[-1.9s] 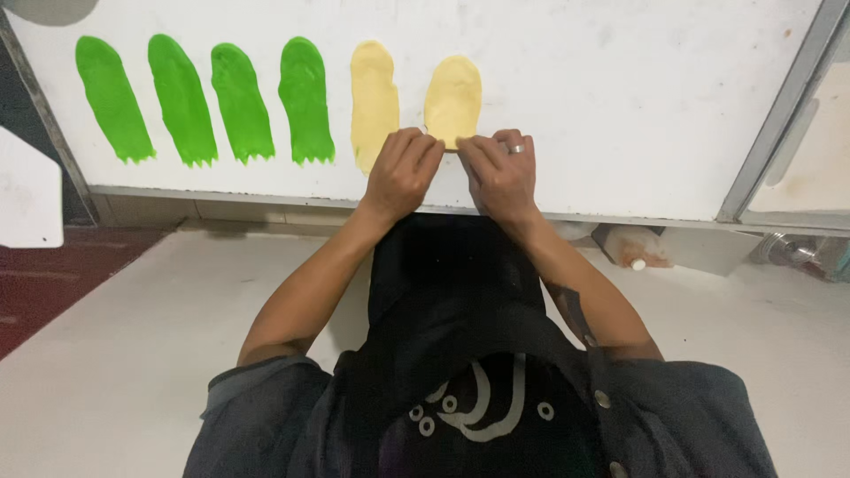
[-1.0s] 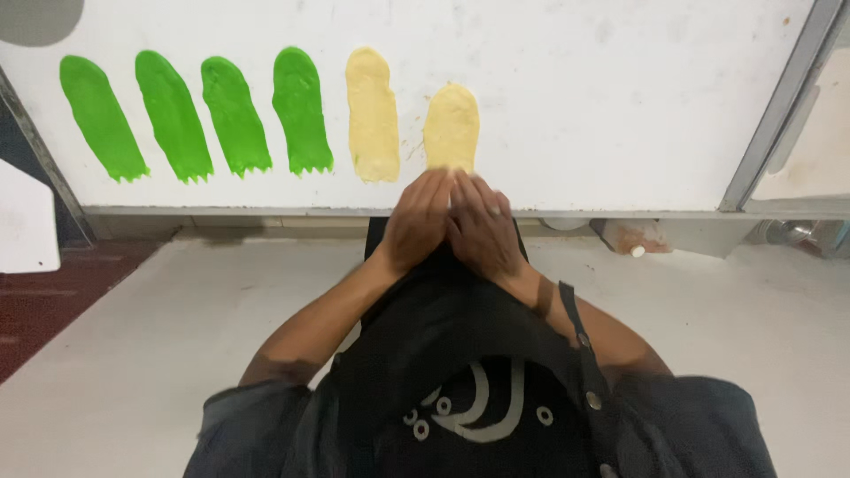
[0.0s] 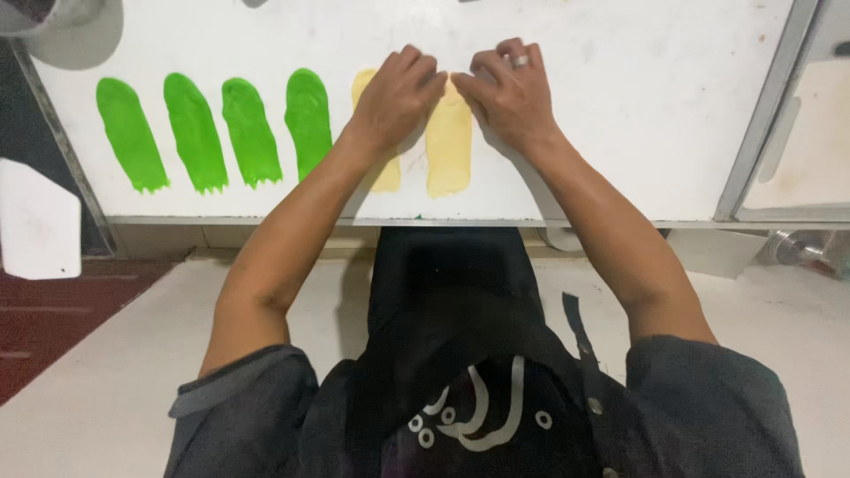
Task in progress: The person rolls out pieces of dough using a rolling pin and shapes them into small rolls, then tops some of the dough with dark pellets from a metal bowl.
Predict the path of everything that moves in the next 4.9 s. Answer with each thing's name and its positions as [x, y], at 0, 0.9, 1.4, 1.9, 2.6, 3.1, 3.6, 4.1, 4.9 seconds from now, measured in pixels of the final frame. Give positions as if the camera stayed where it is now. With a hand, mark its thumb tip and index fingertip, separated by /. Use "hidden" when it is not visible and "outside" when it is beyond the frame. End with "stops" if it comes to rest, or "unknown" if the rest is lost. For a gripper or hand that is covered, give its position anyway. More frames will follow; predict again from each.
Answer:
yellow dough piece: hidden hidden hidden hidden hidden hidden hidden [595, 106] [618, 117]
yellow dough piece: hidden hidden hidden hidden hidden hidden [642, 139] [648, 113] [657, 120]
left hand: [444, 85]/[437, 80] [475, 102]/[479, 65] [565, 23]/outside [583, 44]/[564, 6] [612, 112]/[591, 84] [609, 108]/[602, 99] [586, 150]/[588, 148] [609, 112]/[610, 109] [607, 129]/[623, 71]
right hand: [457, 75]/[458, 81] [530, 104]/[529, 84] unknown

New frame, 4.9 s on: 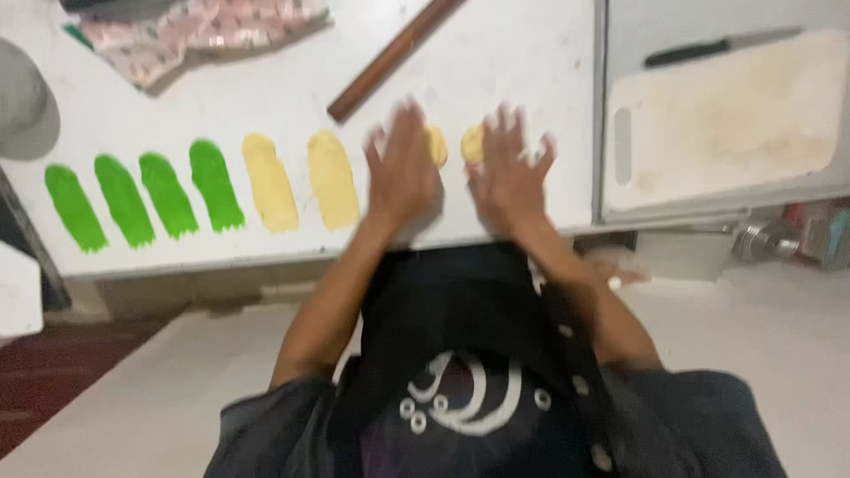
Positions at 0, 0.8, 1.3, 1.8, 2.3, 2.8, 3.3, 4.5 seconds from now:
wooden rolling pin: [397, 54] [463, 94] [450, 76] [449, 56] [455, 93] [451, 48] [450, 61] [446, 40]
yellow dough piece: [433, 146] [434, 119] [428, 116] [427, 96] [428, 108] [424, 93] [426, 97] [424, 76]
yellow dough piece: [475, 143] [480, 116] [474, 114] [473, 94] [474, 106] [473, 93] [474, 95] [471, 77]
left hand: [431, 157]/[421, 110] [416, 101]/[398, 56] [406, 74]/[388, 79] [398, 52]/[381, 51] [409, 89]/[392, 84] [410, 37]/[394, 42] [395, 31]/[380, 12] [394, 30]/[381, 30]
right hand: [466, 166]/[483, 122] [519, 63]/[533, 68] [497, 55]/[516, 69] [498, 32]/[516, 29] [499, 75]/[522, 78] [497, 33]/[516, 47] unknown

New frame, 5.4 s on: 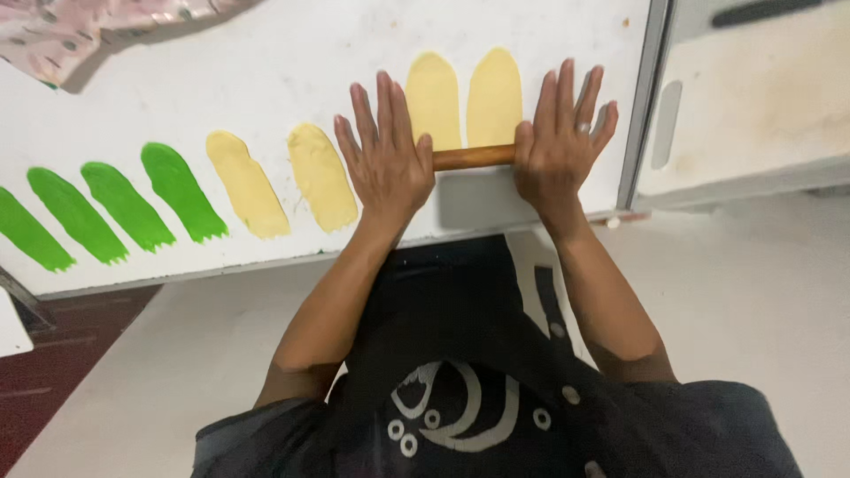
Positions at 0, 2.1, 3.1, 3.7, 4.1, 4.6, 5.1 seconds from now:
wooden rolling pin: [474, 157] outside stops
yellow dough piece: [434, 109] [431, 132] [401, 203] [379, 176] [382, 179] stops
yellow dough piece: [494, 106] [468, 170] stops
right hand: [530, 122]/[552, 74] [463, 62]/[472, 37] [416, 209]/[411, 200] [396, 219]/[393, 223] [400, 232]/[394, 228] [393, 260]/[386, 235] [408, 271]/[394, 251]

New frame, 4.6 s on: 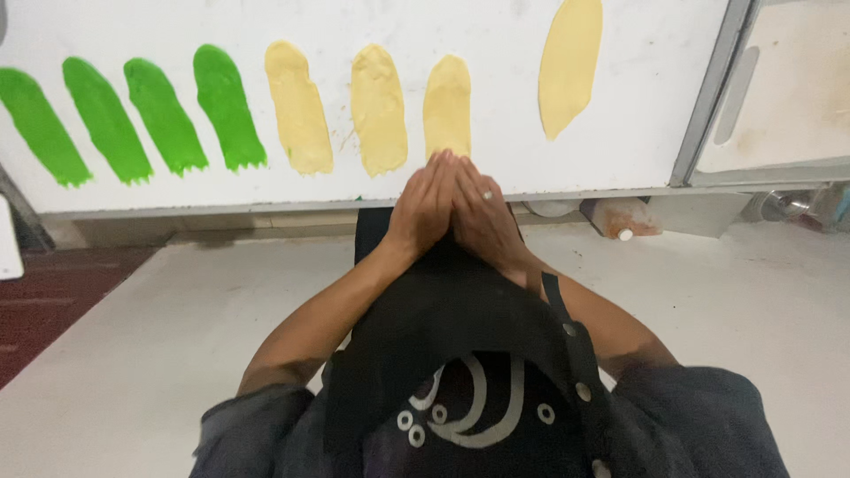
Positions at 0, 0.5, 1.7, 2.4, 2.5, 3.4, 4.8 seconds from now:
yellow dough piece: [568, 65] [568, 65] [560, 78] [587, 105] [603, 114] [538, 99] [518, 111]
left hand: [451, 183]/[457, 156] [436, 212]/[448, 188] [436, 139]/[423, 89] [584, 65]/[591, 64] [602, 96]/[606, 87] [533, 150]/[528, 153] [534, 135]/[548, 119]
right hand: [446, 199]/[442, 169] [456, 215]/[445, 192] [492, 121]/[499, 85] [617, 77]/[611, 66] [622, 109]/[620, 92] [555, 144]/[551, 150] [622, 149]/[619, 137]

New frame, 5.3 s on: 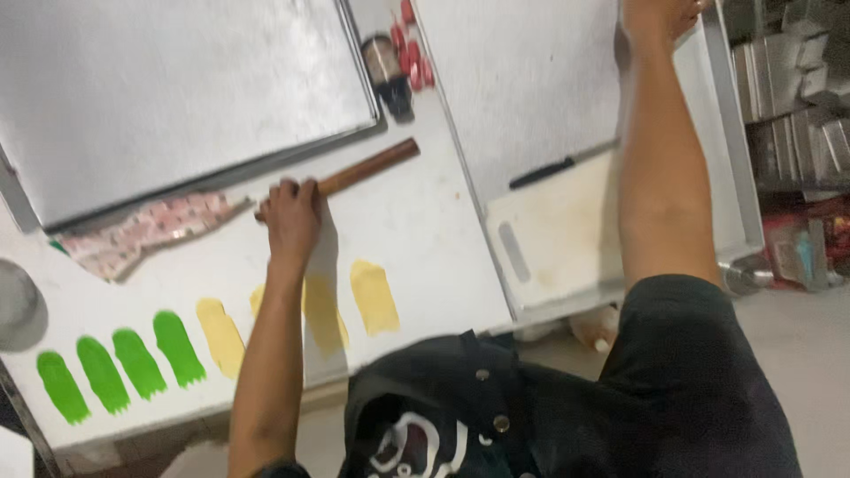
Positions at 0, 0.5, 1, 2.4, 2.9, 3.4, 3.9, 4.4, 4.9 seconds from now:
wooden rolling pin: [339, 181] [335, 212] [285, 262] [358, 221] [353, 184] [362, 199] [351, 196] [274, 228] [336, 223]
yellow dough piece: hidden hidden [431, 270] [341, 217] [340, 183] [353, 195] [364, 208] [343, 238] [338, 223]
left hand: [316, 197]/[312, 188] [310, 238]/[301, 225] [262, 329]/[246, 315] [312, 247]/[315, 230] [304, 177]/[291, 180] [331, 216]/[316, 215] [320, 244]/[324, 250] [241, 265]/[276, 277] [292, 253]/[291, 253]

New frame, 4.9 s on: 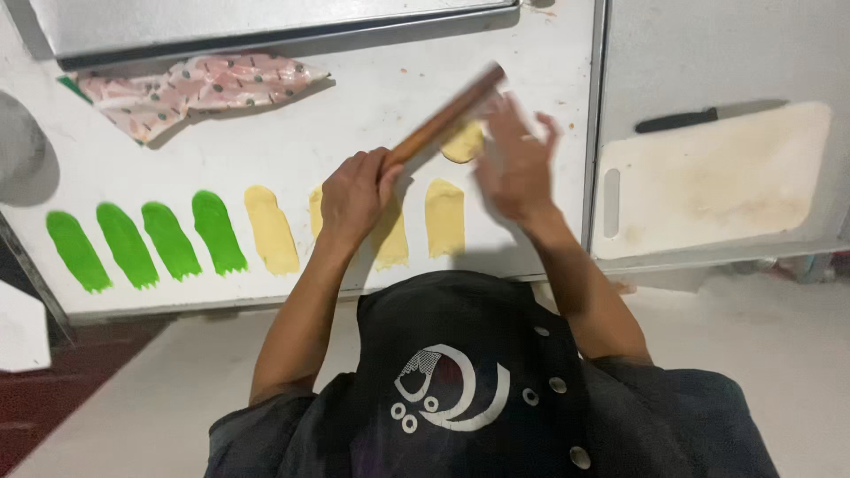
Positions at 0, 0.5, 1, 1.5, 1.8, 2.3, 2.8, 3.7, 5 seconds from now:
wooden rolling pin: [428, 134] [457, 101] [455, 118] [450, 93] [452, 99] [450, 77] [453, 103] [450, 110] [445, 74]
yellow dough piece: [462, 141] [461, 125] [459, 101] [456, 115] [457, 107] [457, 108] [457, 94] [457, 115] [453, 120]
left hand: [398, 165]/[386, 162] [415, 68]/[404, 58] [429, 105]/[403, 109] [415, 76]/[400, 79] [423, 71]/[404, 83] [423, 61]/[402, 57] [424, 108]/[404, 109] [413, 107]/[399, 88] [409, 64]/[385, 76]
right hand: [473, 155]/[482, 112] [517, 44]/[536, 50] [494, 91]/[516, 103] [493, 61]/[514, 66] [495, 59]/[513, 67] [493, 46]/[511, 48] [493, 89]/[509, 94] [489, 99]/[508, 63] [501, 17]/[522, 33]

